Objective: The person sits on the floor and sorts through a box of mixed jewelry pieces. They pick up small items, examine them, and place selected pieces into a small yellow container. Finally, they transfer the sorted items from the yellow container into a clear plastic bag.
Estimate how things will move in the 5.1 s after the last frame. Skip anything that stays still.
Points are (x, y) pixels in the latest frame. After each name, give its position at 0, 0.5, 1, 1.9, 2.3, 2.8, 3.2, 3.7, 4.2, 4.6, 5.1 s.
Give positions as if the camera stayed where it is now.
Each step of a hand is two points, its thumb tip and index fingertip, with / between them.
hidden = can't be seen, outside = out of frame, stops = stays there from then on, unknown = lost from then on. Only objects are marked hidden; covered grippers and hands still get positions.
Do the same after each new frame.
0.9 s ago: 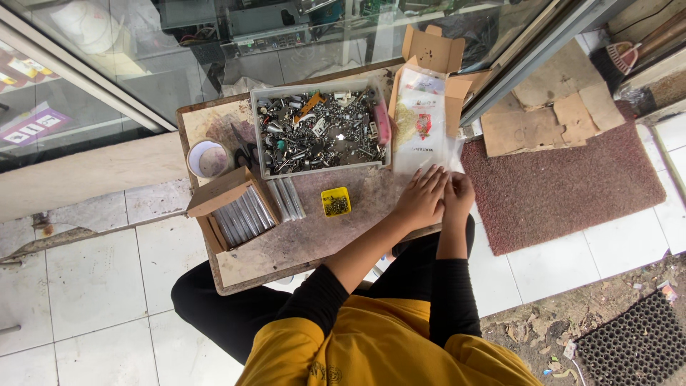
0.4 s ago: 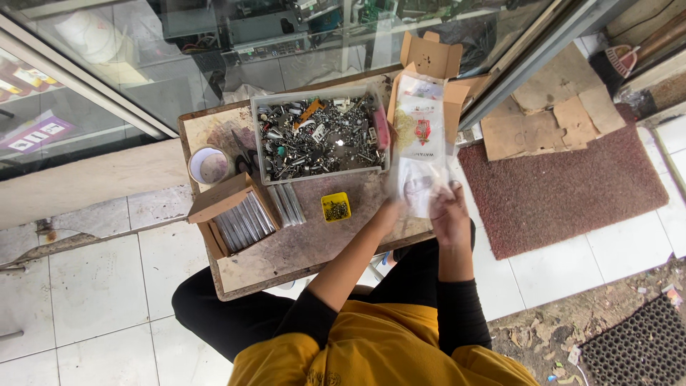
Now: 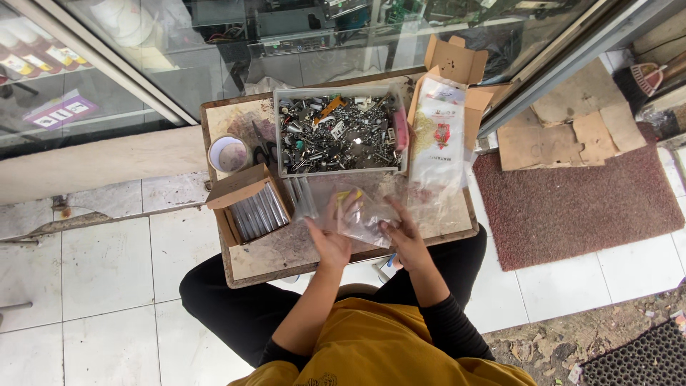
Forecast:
small clear plastic bag: (364, 220) (336, 227) (331, 224) (330, 211) (325, 212) (335, 213) (328, 214) (336, 214) (338, 214) stops
small yellow container: (349, 202) (349, 202) (349, 202) (349, 202) (347, 205) (381, 194) stops
bunch of small dark metal pieces: hidden hidden hidden hidden (348, 208) (380, 198) stops
left hand: (302, 219)/(335, 186) (304, 204)/(318, 189) (326, 213)/(329, 201) (333, 242)/(336, 235) (325, 244)/(326, 243) (329, 239)/(326, 246) (338, 238)/(333, 243) (347, 239)/(338, 243) (339, 236)/(342, 231) (336, 238)/(343, 230) (340, 227)/(345, 223)
right hand: (382, 224)/(390, 195) (355, 247)/(353, 227) (355, 238)/(349, 236) (348, 217)/(345, 211) (354, 218)/(349, 184) (376, 207)/(390, 178) (341, 244)/(348, 224) (350, 236)/(345, 221) (362, 225)/(353, 223) (362, 235)/(358, 216) (375, 207)/(384, 177)

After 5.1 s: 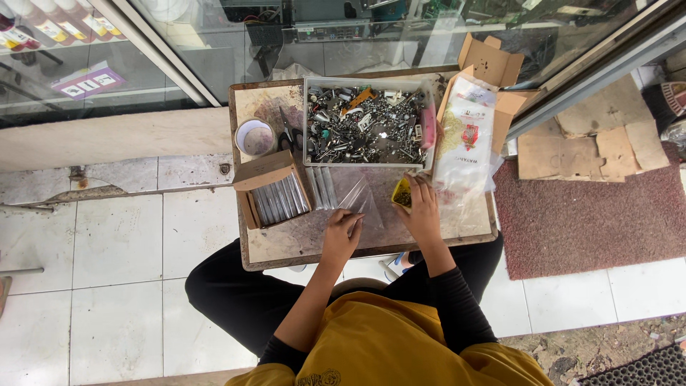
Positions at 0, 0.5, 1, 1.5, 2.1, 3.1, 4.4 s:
small clear plastic bag: (360, 205) (362, 205) (364, 202) (361, 202) (361, 201) (359, 205) (340, 225)
small yellow container: (405, 193) (408, 204) (382, 240) (385, 226) (384, 207) (386, 193) (399, 192)
bunch of small dark metal pieces: (403, 197) (408, 205) (382, 241) (385, 227) (379, 207) (359, 203) hidden
left hand: (358, 220)/(363, 217) (362, 221)/(366, 217) (366, 220)/(374, 212) (367, 218)/(373, 207) (368, 203)/(374, 190) (353, 199)/(358, 186) (343, 233)/(338, 211)
right hand: (395, 203)/(407, 173) (399, 221)/(421, 177) (379, 258)/(382, 224) (382, 242)/(391, 199) (384, 223)/(370, 175) (381, 212)/(380, 168) (352, 226)/(352, 224)

